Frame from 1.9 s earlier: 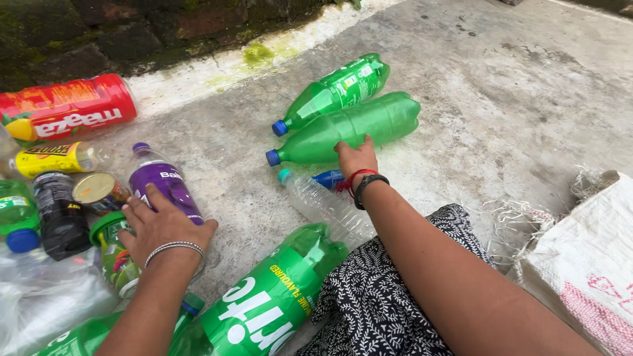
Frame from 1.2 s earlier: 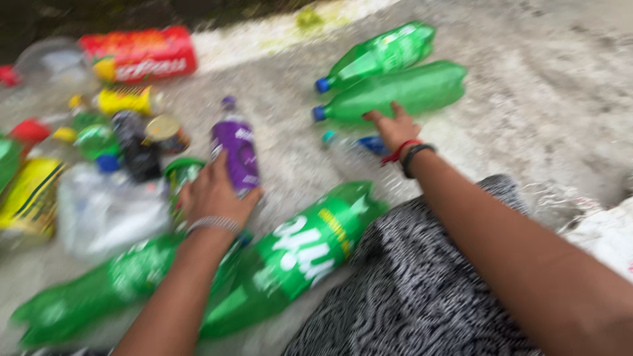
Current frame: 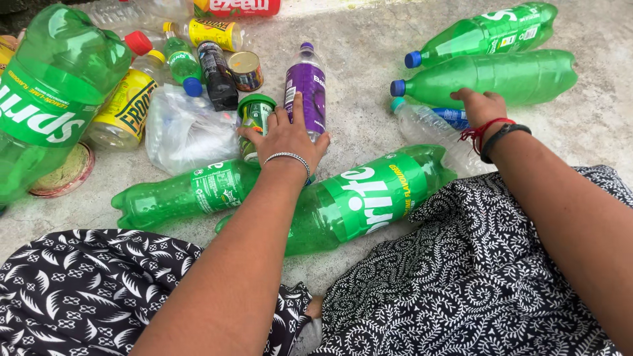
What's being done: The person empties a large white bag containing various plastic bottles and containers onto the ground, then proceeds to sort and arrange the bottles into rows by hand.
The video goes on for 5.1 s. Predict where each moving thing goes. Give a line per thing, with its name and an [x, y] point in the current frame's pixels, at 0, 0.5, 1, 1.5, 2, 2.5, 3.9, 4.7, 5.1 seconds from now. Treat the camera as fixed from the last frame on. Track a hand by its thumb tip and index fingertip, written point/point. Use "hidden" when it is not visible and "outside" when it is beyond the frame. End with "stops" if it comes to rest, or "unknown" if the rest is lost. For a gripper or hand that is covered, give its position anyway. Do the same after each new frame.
large green Sprite bottle: [354, 201] [354, 201] [354, 201] [354, 201] [354, 200] [503, 113] outside [457, 21] [457, 21]
clear bottle with purple Bailley label: [306, 94] [304, 94] [306, 94] [310, 97] [335, 100] [360, 108] [339, 131] [339, 131] [293, 134]
left hand: [327, 138]/[294, 93] [327, 138]/[294, 92] [329, 140]/[296, 94] [343, 139]/[306, 89] [341, 137]/[324, 70] [382, 108]/[384, 108] [401, 26]/[393, 19] [396, 42]/[378, 43] [343, 81]/[313, 62]
right hand: [456, 94]/[476, 98] [450, 92]/[475, 92] [437, 88]/[438, 84] [363, 205]/[354, 150] [391, 234]/[352, 166] [507, 154]/[468, 74] [498, 55]/[521, 38] [505, 55]/[527, 29] [440, 79]/[471, 36]

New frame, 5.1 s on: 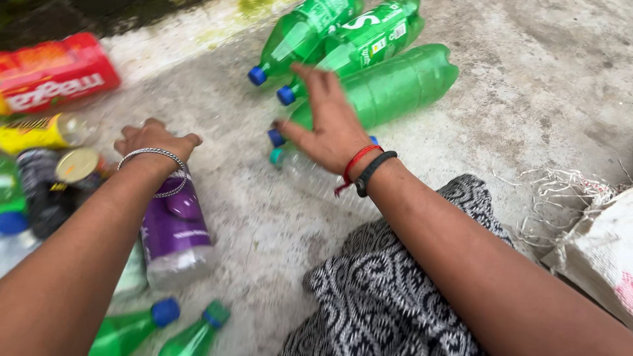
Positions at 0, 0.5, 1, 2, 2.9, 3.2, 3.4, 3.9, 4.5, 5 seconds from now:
clear bottle with purple Bailley label: [172, 218] [215, 177] [357, 96] [369, 143] [414, 138] [427, 136] [411, 133] [391, 127] [403, 161] [389, 134]
small blue bottle: [370, 143] [370, 143] [370, 143] [370, 143] [361, 161] [352, 162] [344, 164] [194, 189] [167, 268] [183, 272]
printed container with green lid: [131, 269] [131, 269] [131, 269] [288, 235] [248, 315] stops
clear ribbed bottle with teal cap: [324, 183] [324, 183] [324, 183] [338, 196] [302, 226] stops
left hand: [200, 143]/[160, 131] [161, 152]/[169, 165] [256, 126]/[262, 125] [319, 178]/[288, 149] [328, 165]/[336, 143] [348, 168]/[332, 163] [335, 178]/[319, 171] [202, 197]/[174, 199] [151, 276]/[138, 271] [151, 279]/[144, 268]
right hand: [280, 125]/[296, 64] [257, 181]/[278, 137] [454, 73]/[460, 76] [390, 94]/[395, 121] [397, 101]/[403, 130] [419, 122]/[432, 154] [406, 120]/[417, 151] [383, 118]/[396, 142] [337, 140]/[353, 152] [368, 128]/[375, 135]

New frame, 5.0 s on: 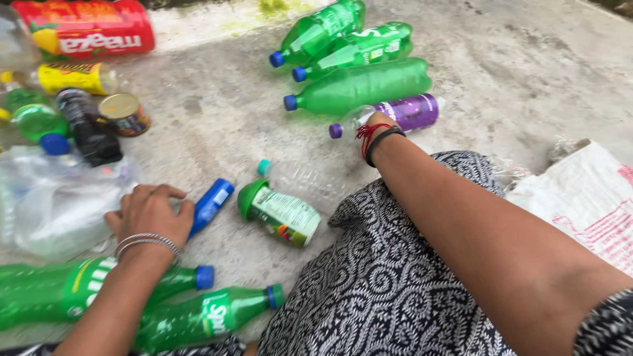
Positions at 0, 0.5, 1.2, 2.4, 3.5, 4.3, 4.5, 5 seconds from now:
clear bottle with purple Bailley label: [392, 117] [387, 105] [396, 117] [366, 141] [421, 155] [385, 103] [391, 104] [397, 112]
green bottle without a label: [361, 88] [361, 88] [361, 88] [361, 88] [396, 127] [362, 77] [368, 78] [378, 82]
left hand: [189, 206]/[181, 198] [190, 206]/[185, 200] [186, 205]/[185, 204] [144, 259]/[113, 242] [371, 191]/[358, 172] [339, 133]/[329, 106] stops
right hand: [373, 114]/[376, 124] [373, 112]/[375, 118] [383, 119]/[381, 125] [175, 238]/[159, 199] [449, 139]/[464, 145] [412, 85]/[392, 94] [416, 81]/[398, 97] [415, 76]/[400, 93]

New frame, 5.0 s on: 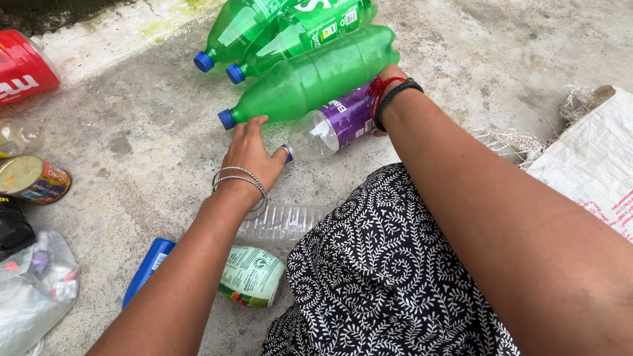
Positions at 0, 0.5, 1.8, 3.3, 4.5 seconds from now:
clear bottle with purple Bailley label: [339, 123] [336, 121] [356, 115] stops
green bottle without a label: [312, 78] [311, 77] [323, 73] stops
left hand: [286, 151]/[262, 117] [284, 153]/[261, 120] outside outside [232, 55]/[221, 12]
right hand: [370, 49]/[358, 73] [369, 44]/[374, 67] outside outside outside/[414, 3]

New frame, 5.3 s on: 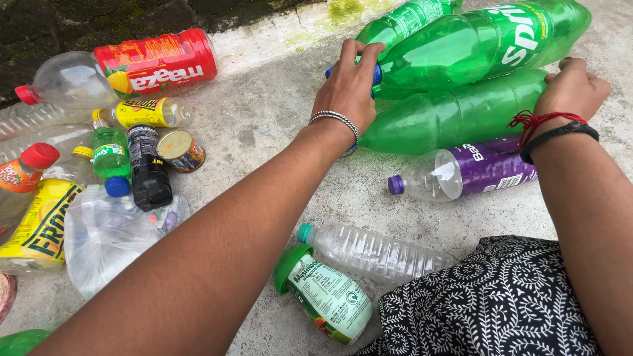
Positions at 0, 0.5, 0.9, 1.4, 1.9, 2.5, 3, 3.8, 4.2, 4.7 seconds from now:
medium green Sprite bottle with blue cap: [22, 344] [22, 344] [22, 344] [22, 344] [22, 344] outside [72, 212] [513, 62] [507, 112] [509, 123]
left hand: [360, 100]/[379, 47] [318, 110]/[331, 55] [272, 139]/[265, 74] [61, 207]/outside [39, 263]/[16, 227] [87, 264]/[66, 239] [63, 186]/outside [410, 134]/[452, 57] [412, 137]/[476, 92] [412, 151]/[467, 98]
right hand: [573, 62]/[577, 71] [560, 62]/[557, 64] [391, 107]/[386, 90] [150, 235]/[141, 212] outside/[74, 326] outside/[77, 355] [162, 255]/[178, 180] [540, 35]/[519, 45] [576, 92]/[560, 86] [578, 102]/[549, 82]

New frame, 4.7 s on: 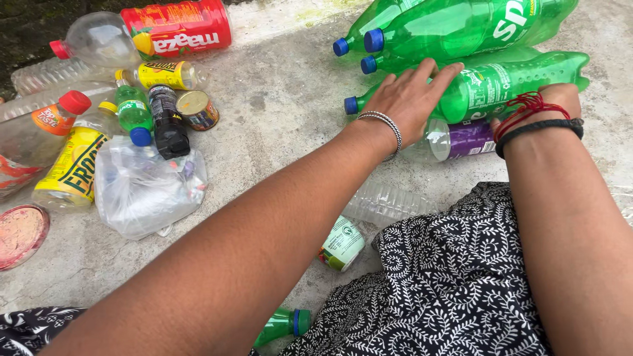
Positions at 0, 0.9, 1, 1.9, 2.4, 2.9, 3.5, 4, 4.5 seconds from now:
small green Sprite bottle with green cap: [277, 325] [277, 325] [277, 325] [248, 313] [267, 178] [351, 72] [520, 21] [516, 38] [516, 36]
left hand: [411, 112]/[458, 64] [280, 174]/[269, 121] [262, 184]/[244, 132] [224, 244]/[195, 212] [243, 170]/[200, 133] [375, 116]/[334, 96] [460, 56]/[480, 5] [454, 55]/[481, 20] [453, 59]/[477, 22]
right hand: [553, 74]/[530, 57] [424, 79]/[417, 59] [390, 96]/[377, 77] [249, 347]/[237, 292] [289, 181]/[294, 159] [385, 92]/[372, 89] [531, 51]/[555, 34] [537, 68]/[544, 63] [529, 70]/[540, 67]

